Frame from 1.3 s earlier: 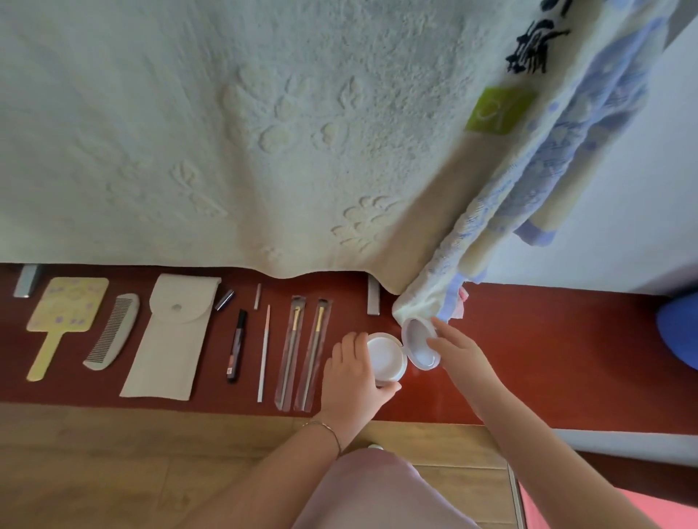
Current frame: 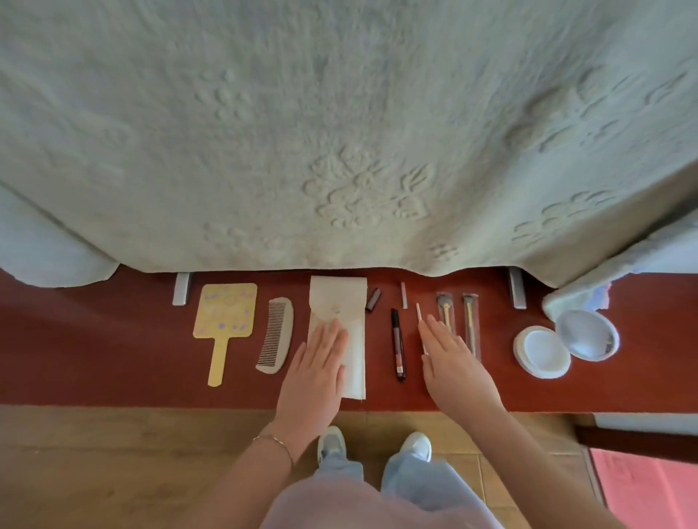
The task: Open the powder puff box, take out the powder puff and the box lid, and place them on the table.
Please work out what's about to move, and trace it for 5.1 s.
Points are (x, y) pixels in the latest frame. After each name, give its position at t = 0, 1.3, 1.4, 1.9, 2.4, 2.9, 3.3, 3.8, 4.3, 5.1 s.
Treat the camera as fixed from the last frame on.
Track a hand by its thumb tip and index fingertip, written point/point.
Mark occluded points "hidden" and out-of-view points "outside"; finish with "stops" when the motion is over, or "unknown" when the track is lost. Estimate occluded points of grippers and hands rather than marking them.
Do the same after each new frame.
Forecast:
black makeup pen: (398, 345) (399, 340) (396, 340) (384, 345) (384, 350) (382, 351) (385, 346) (381, 339) stops
left hand: (342, 365)/(342, 332) (290, 340)/(279, 313) (296, 337)/(284, 309) (312, 343)/(303, 310) (334, 377)/(328, 336) (353, 356)/(355, 323) (344, 313)/(365, 315) (348, 302)/(374, 308) (355, 297)/(380, 300) (380, 367)/(374, 350)
right hand: (422, 349)/(420, 313) (393, 372)/(378, 332) (392, 374)/(376, 334) (377, 379)/(362, 340) (386, 374)/(373, 333) (382, 375)/(368, 335) (384, 365)/(373, 331) (378, 358)/(372, 321) (377, 355)/(373, 320) (420, 332)/(414, 323)

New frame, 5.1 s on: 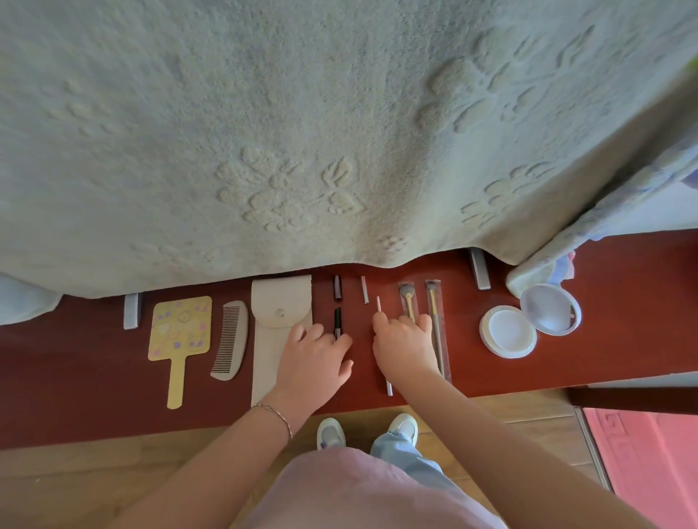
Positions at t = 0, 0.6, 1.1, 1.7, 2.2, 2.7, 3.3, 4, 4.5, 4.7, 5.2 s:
white round powder puff box with hinged lid: (519, 326) (519, 326) (519, 326) (519, 326) (519, 326) (519, 326) (518, 326) (501, 314) (492, 309) stops
thin white makeup brush: (384, 346) (386, 343) (389, 338) (383, 330) stops
small clear tube cap: (364, 289) (364, 289) (361, 293) (362, 311) stops
left hand: (345, 367)/(337, 351) (345, 327)/(350, 311) (344, 319)/(360, 301) (350, 334)/(359, 316) (342, 360)/(339, 345) (337, 356)/(337, 335) (369, 384)/(385, 367) (371, 385)/(386, 366) (372, 380)/(386, 364) (370, 380)/(385, 363) (353, 368)/(368, 340)
right hand: (382, 326)/(377, 317) (380, 325)/(380, 314) (386, 322)/(379, 314) (380, 320)/(379, 306) (415, 378)/(417, 316) (431, 342)/(426, 301) (476, 356)/(500, 347) (474, 338)/(503, 324) (466, 335)/(494, 319) (465, 334)/(491, 319) (463, 355)/(483, 330)

